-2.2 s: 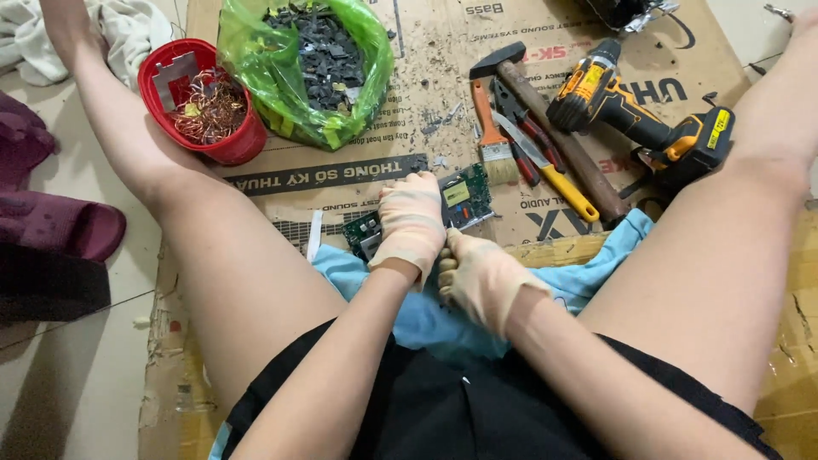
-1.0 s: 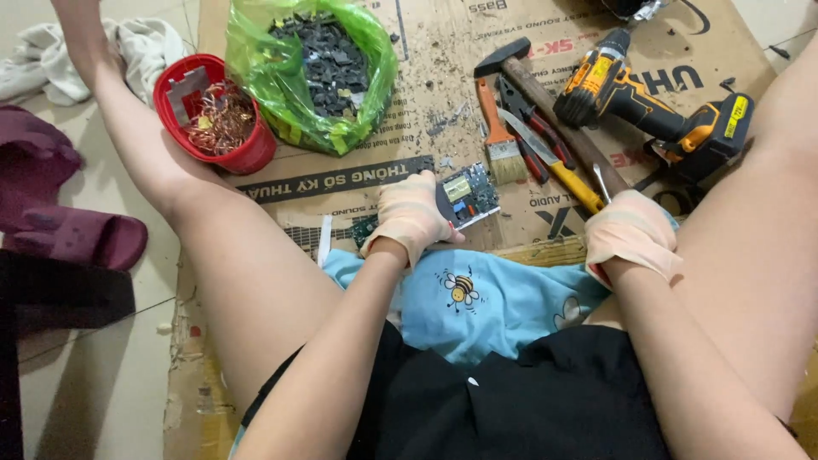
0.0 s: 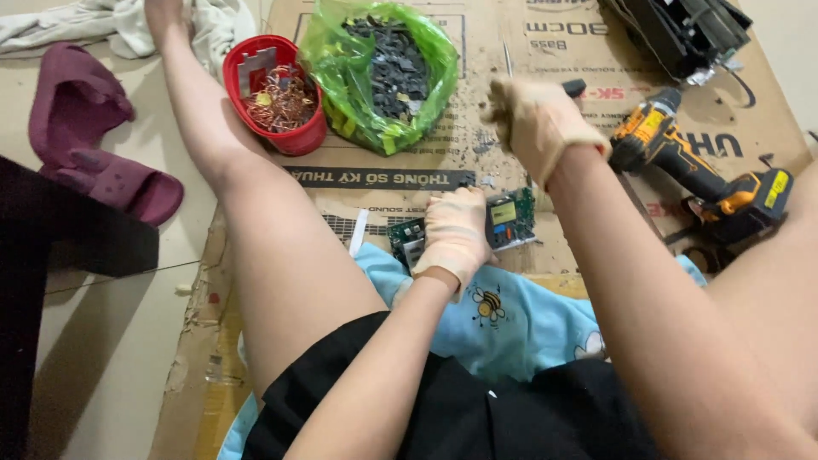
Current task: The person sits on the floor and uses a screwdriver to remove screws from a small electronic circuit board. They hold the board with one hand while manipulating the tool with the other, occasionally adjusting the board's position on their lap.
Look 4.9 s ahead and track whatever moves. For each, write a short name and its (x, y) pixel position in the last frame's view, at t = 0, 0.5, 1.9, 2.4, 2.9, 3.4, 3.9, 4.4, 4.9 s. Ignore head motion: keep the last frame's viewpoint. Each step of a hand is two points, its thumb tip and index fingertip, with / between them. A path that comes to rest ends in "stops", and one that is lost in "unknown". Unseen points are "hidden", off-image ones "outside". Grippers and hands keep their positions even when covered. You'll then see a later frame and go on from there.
screwdriver: (513, 87) (548, 282) (550, 268) (556, 224) (528, 220) (532, 226) (548, 224) (555, 236) (563, 251)
right hand: (501, 91)/(486, 112) (547, 285)/(546, 283) (549, 275)/(555, 273) (528, 239)/(539, 225) (508, 235)/(530, 236) (515, 237)/(528, 240) (531, 236)/(538, 235) (487, 50)/(481, 70) (550, 250)/(551, 261)

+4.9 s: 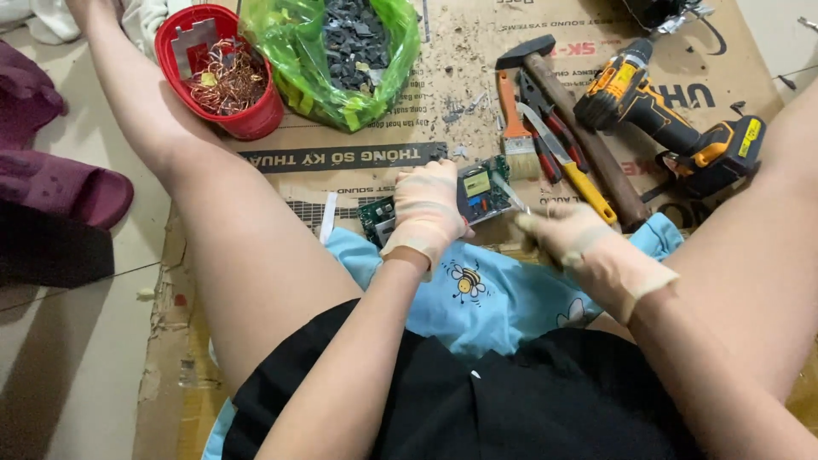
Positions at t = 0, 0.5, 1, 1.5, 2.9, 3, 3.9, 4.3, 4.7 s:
screwdriver: (532, 217) (525, 236) (525, 233) (522, 239) (525, 234) (526, 232) (518, 246) stops
left hand: (464, 231)/(439, 167) (462, 231)/(437, 164) (455, 228)/(438, 166) (446, 224)/(440, 168) (457, 225)/(435, 163) stops
right hand: (519, 217)/(521, 229) (520, 239)/(527, 245) (523, 236)/(522, 244) (523, 251)/(527, 249) (514, 226)/(522, 239) (514, 231)/(521, 244) (511, 239)/(512, 249) (512, 240)/(511, 251) (507, 249)/(507, 255)

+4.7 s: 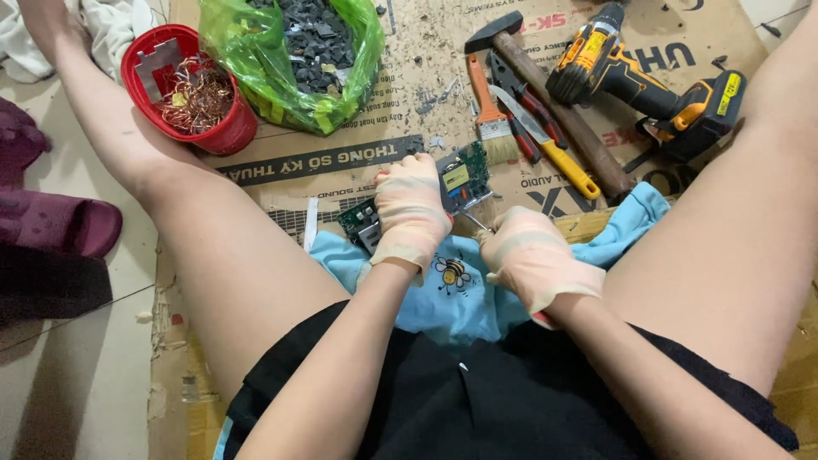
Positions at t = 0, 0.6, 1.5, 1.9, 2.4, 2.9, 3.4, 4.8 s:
screwdriver: (493, 234) (489, 228) (526, 229) (513, 227) (502, 216) (502, 203) (496, 236) (502, 219)
left hand: (441, 217)/(413, 158) (439, 213)/(410, 156) (450, 217)/(413, 160) (445, 217)/(420, 158) (442, 224)/(420, 164) (444, 226)/(425, 168) (456, 224)/(430, 167) (444, 209)/(421, 167)
right hand: (485, 239)/(489, 245) (475, 224)/(487, 236) (515, 233)/(525, 224) (507, 229)/(519, 240) (501, 220)/(523, 230) (554, 210)/(550, 175) (490, 251)/(500, 255) (492, 225)/(503, 231)

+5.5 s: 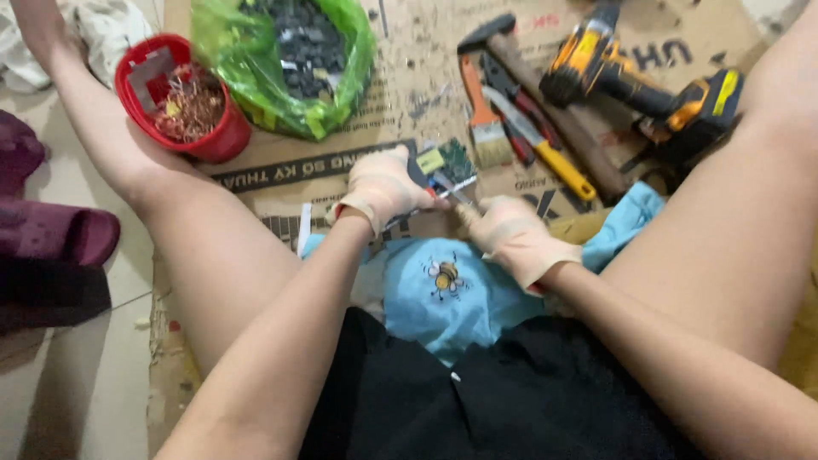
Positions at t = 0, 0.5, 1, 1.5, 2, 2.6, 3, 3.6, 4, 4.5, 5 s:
screwdriver: (473, 210) (490, 199) (482, 187) (481, 187) (515, 209) (501, 194) (478, 184) (489, 187) (479, 194) (480, 189) (536, 177)
left hand: (441, 208)/(402, 174) (446, 209)/(399, 168) (445, 211)/(401, 155) (442, 192)/(433, 178) (443, 196)/(441, 183) (410, 179)/(415, 165) (417, 196)/(417, 175) (422, 198)/(424, 178) (422, 198)/(421, 181) (423, 196)/(420, 180) (454, 183)/(450, 164)
right hand: (458, 210)/(476, 223) (477, 195)/(502, 223) (476, 197)/(499, 216) (482, 193)/(507, 209) (503, 212)/(515, 228) (496, 199)/(501, 197) (477, 187)/(497, 188) (494, 187)/(501, 202) (480, 204)/(489, 216) (479, 202)/(490, 205) (526, 180)/(539, 189)

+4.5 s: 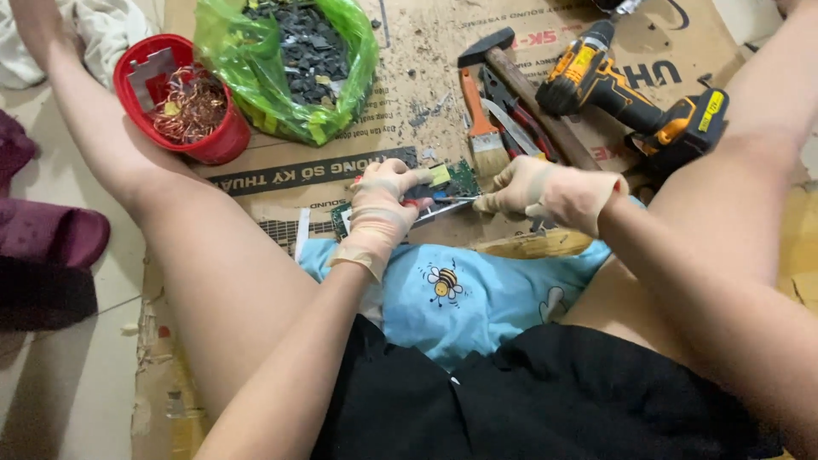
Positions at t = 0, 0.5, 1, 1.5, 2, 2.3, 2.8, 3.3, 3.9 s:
screwdriver: (486, 198) (541, 188) (556, 170) (558, 168) (548, 175) (532, 183) (521, 215) (508, 232) (523, 222)
left hand: (429, 204)/(425, 188) (460, 192)/(456, 173) (498, 194)/(496, 188) (411, 119)/(423, 119) (433, 180)/(403, 147) (446, 229)/(407, 168) (449, 239)/(410, 167) (454, 243)/(413, 171) (444, 208)/(416, 188)
right hand: (485, 211)/(496, 214) (531, 191)/(543, 200) (556, 171)/(562, 182) (549, 172)/(554, 186) (543, 177)/(549, 188) (525, 185)/(534, 189) (513, 219)/(522, 220) (499, 235)/(513, 238) (515, 235)/(530, 231)

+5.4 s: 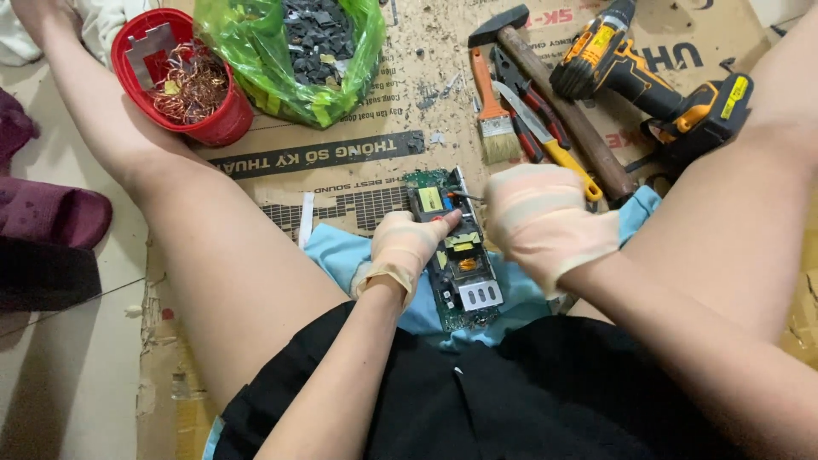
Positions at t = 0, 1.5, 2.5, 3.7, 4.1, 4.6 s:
screwdriver: (492, 202) hidden (461, 164) (472, 182) (475, 160) (498, 196)
right hand: (495, 223)/(499, 207) (426, 186)/(430, 186) (461, 182)/(476, 163) (480, 178)/(512, 171) (464, 141)/(459, 136) (494, 187)/(508, 203)

